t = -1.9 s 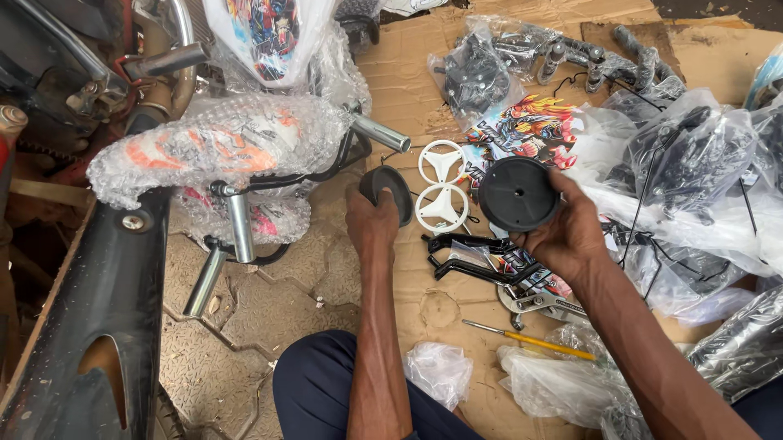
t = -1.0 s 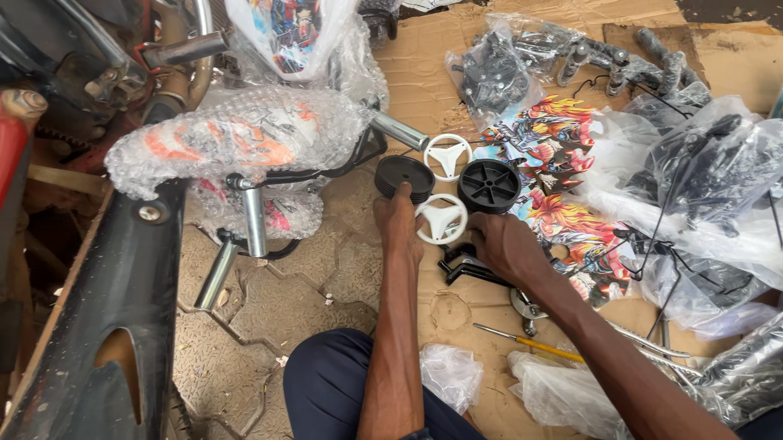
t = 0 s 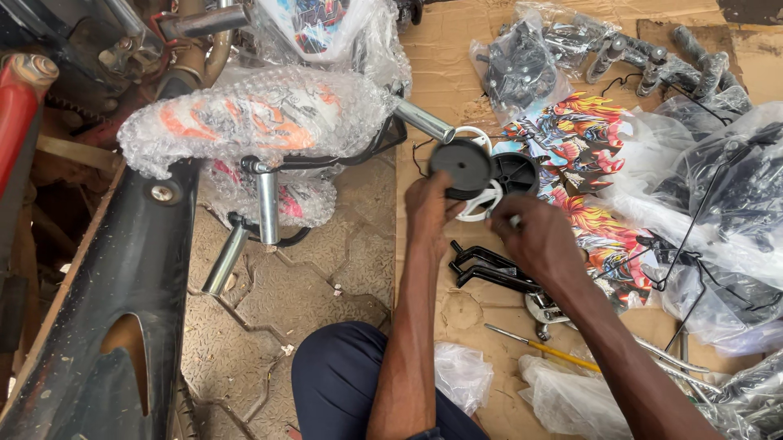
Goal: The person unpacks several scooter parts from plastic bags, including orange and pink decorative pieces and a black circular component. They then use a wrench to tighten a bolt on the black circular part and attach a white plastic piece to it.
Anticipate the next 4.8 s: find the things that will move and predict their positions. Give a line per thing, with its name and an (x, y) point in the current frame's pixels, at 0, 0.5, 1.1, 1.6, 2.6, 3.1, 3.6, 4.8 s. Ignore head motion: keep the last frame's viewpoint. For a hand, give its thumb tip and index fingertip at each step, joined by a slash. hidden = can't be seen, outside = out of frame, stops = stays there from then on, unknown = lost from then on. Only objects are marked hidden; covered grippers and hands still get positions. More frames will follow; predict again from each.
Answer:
black plastic wheel: (460, 169) (544, 220) (496, 193) (462, 187) (470, 162) stops
white three-spoke hubcap: (480, 200) (506, 219) (533, 237) (551, 198) (542, 176) stops
small clear hardware bag: hidden hidden hidden hidden (496, 274) (501, 272) (544, 208) (541, 197)
left hand: (446, 177)/(451, 178) (528, 212)/(523, 211) (472, 185)/(478, 190) (445, 179)/(448, 183) (483, 185)/(480, 182) (504, 180)/(502, 184) (539, 199)/(535, 193) (539, 201)/(531, 201)
right hand: (490, 219)/(492, 218) (399, 241)/(399, 238) (403, 228)/(402, 219) (568, 194)/(571, 193) (517, 279)/(515, 277) (505, 271)/(507, 263) (555, 199)/(561, 187) (548, 205)/(557, 186)

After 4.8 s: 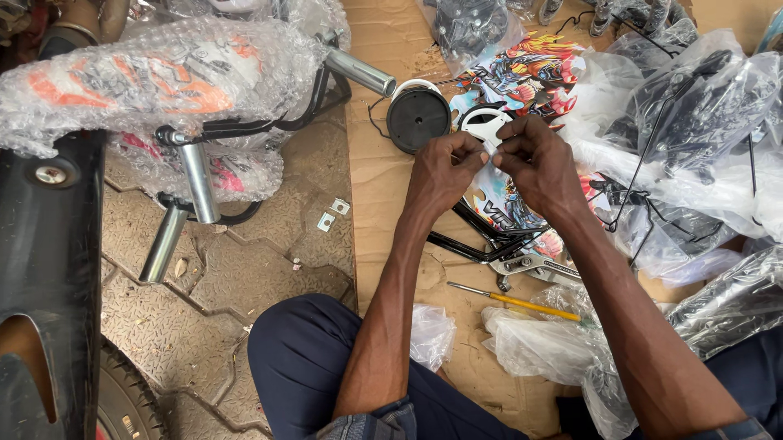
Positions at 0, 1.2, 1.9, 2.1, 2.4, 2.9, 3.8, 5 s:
small clear hardware bag: (491, 150) (484, 151) (498, 157) (493, 154) (482, 155) (478, 149) (470, 157) (472, 155)
left hand: (488, 155)/(481, 156) (485, 151)/(482, 157) (499, 163)/(496, 160) (492, 153)/(485, 162) (471, 153)/(459, 155) (465, 148)/(467, 134) (458, 154)/(463, 139) (457, 152)/(465, 136)
right hand: (498, 159)/(505, 137) (493, 158)/(491, 151) (507, 144)/(499, 150) (500, 149)/(493, 153) (494, 157)/(494, 160) (503, 149)/(492, 151) (485, 153)/(491, 150) (484, 144)/(490, 124)

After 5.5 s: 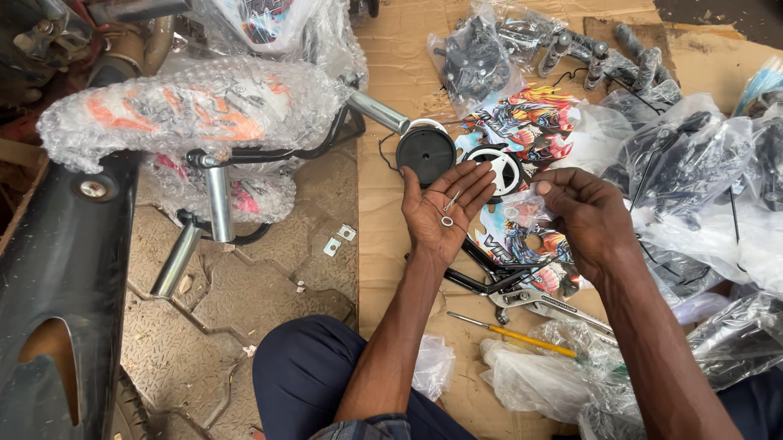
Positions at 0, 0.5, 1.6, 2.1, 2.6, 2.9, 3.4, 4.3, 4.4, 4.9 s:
black plastic wheel: (426, 155) (426, 155) (421, 153) (493, 182) (540, 164) (529, 191) (554, 184) (522, 172) (516, 166) (445, 108)
small clear hardware bag: (527, 205) (463, 209) hidden hidden hidden hidden hidden hidden hidden hidden
bent black metal bracket: (485, 260) (485, 260) (485, 260) (485, 260) (491, 251) (490, 251) (495, 162) (494, 191) (491, 191) (428, 225)
metal cotter pin: (451, 200) hidden hidden hidden (405, 207) (405, 207) (405, 207) hidden hidden hidden
small metal washer: (447, 221) (459, 227) hidden hidden (422, 202) (422, 202) (422, 202) hidden hidden hidden
left hand: (402, 167)/(474, 165) (416, 172)/(494, 174) (370, 182)/(417, 186) (440, 190)/(434, 194) (475, 211)/(444, 229) (480, 221)/(451, 227) (493, 181)/(484, 170) (491, 206)/(506, 186) (488, 194)/(489, 187) (444, 153)/(450, 144)
right hand: (541, 186)/(538, 183) (488, 224)/(484, 202) (427, 191)/(433, 123) (486, 214)/(504, 169) (582, 184)/(528, 145) (533, 217)/(534, 168) (570, 209)/(556, 157) (530, 219)/(523, 146) (541, 193)/(573, 109) (436, 210)/(430, 197)

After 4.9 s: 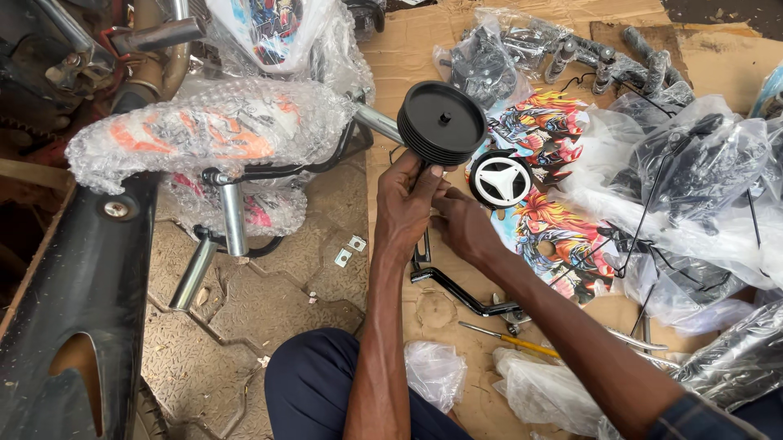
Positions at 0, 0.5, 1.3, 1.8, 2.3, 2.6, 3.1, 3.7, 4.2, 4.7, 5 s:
black plastic wheel: (442, 122) (455, 150) (474, 166) (467, 152) (457, 162) (452, 147) (480, 154) (478, 153) (480, 157) (484, 160) (490, 156)
bent black metal bracket: (423, 242) (427, 202) (432, 191) (435, 184) (380, 250) (432, 206) hidden hidden hidden hidden hidden
metal cotter pin: hidden hidden hidden hidden hidden hidden (505, 158) (488, 156) (490, 157) (496, 167) (501, 164)
small metal washer: hidden hidden (478, 162) (471, 152) (458, 160) (452, 147) (485, 164) (482, 160) (484, 162) (493, 169) (498, 166)
left hand: (442, 167)/(447, 157) (435, 153)/(452, 178) (471, 176)/(462, 199) (478, 184)/(459, 178) (447, 164)/(452, 178) (441, 163)/(450, 153) (489, 179)/(478, 151) (489, 177)/(479, 156) (487, 175)/(480, 159) (489, 181)/(484, 175) (490, 182)/(485, 174)
right hand: (437, 221)/(431, 208) (460, 222)/(458, 221) (487, 165)/(483, 157) (457, 229)/(456, 221) (436, 246)/(438, 241) (509, 202)/(511, 192) (519, 152)/(523, 141) (505, 150)/(506, 144) (504, 149)/(503, 147) (509, 151)/(507, 151) (512, 151)/(511, 153)

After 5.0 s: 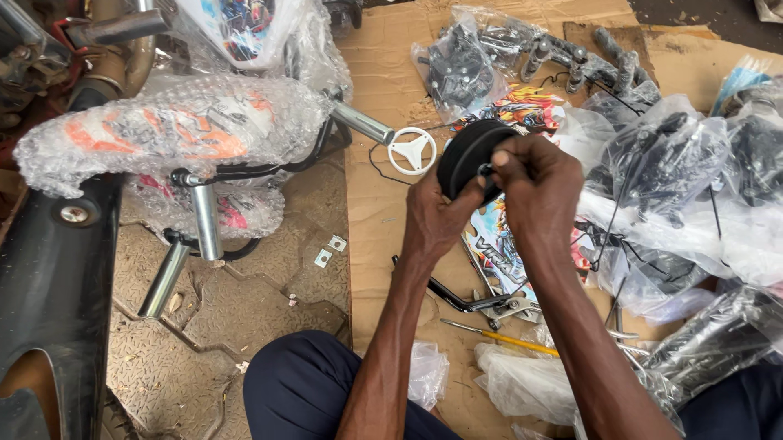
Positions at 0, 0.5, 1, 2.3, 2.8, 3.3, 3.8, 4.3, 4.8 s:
black plastic wheel: (477, 160) (468, 167) (470, 168) (443, 172) (440, 166) (442, 162) (448, 166) stops
silver groove-joint pliers: (520, 307) (520, 307) (520, 307) (521, 313) (577, 329) (551, 379) (676, 297) (562, 233) (519, 192)
metal cotter pin: (488, 167) (477, 166) (480, 168) (449, 165) (446, 159) (449, 156) (455, 162) (454, 155) (457, 160)
small metal washer: (485, 170) (473, 169) (476, 173) hidden (444, 168) (448, 163) stops
left hand: (476, 186)/(472, 177) (469, 179)/(456, 178) (470, 185)/(457, 179) (443, 166)/(441, 153) (437, 176)/(436, 148) (446, 175)/(438, 152) (455, 182)/(444, 153) (459, 174)/(441, 147) (460, 175)/(442, 149)
right hand: (498, 155)/(498, 157) (484, 153)/(484, 144) (492, 155)/(492, 157) (537, 320)/(547, 310) (584, 343)/(572, 306) (583, 403)/(558, 370) (766, 314)/(737, 268) (537, 234)/(530, 239) (521, 216)/(508, 177)

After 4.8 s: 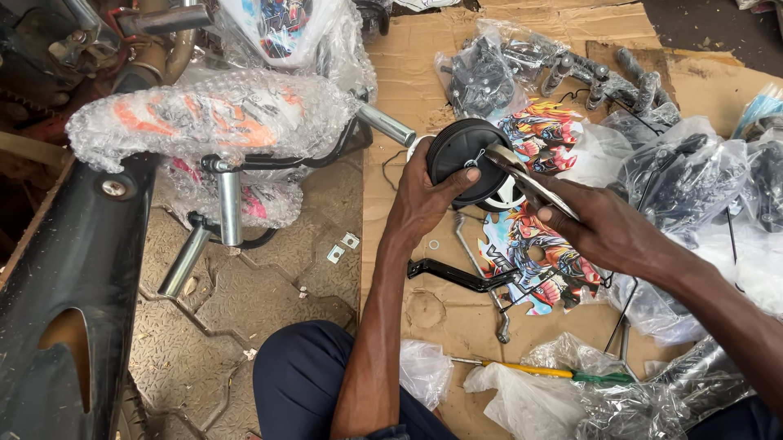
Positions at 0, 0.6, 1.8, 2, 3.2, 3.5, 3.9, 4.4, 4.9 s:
black plastic wheel: (469, 161) (473, 166) (469, 167) (466, 172) (468, 173) (474, 162) (491, 163) (487, 166) (454, 160)
silver groove-joint pliers: (538, 188) (537, 186) (525, 181) (524, 179) (514, 193) (558, 221) (573, 209) (551, 227) (529, 262)
metal cotter pin: (477, 158) (482, 159) (473, 164) (470, 168) (465, 178) (477, 168) (491, 171) (485, 174) hidden
small metal washer: (471, 164) (475, 166) (468, 169) (466, 173) (467, 174) (477, 164) (493, 167) (487, 170) hidden
left hand: (479, 172)/(462, 147) (482, 174)/(464, 150) (451, 151)/(457, 163) (452, 154)/(458, 163) (450, 151)/(455, 160) (456, 145)/(462, 149) (476, 148)/(477, 155) (472, 148)/(472, 161) (461, 146)/(452, 143)
right hand: (537, 215)/(526, 177) (542, 209)/(533, 164) (528, 208)/(535, 193) (536, 207)/(538, 186) (523, 220)/(524, 198) (545, 220)/(526, 223) (553, 208)/(547, 231) (526, 227)/(532, 248) (521, 251)/(500, 253)

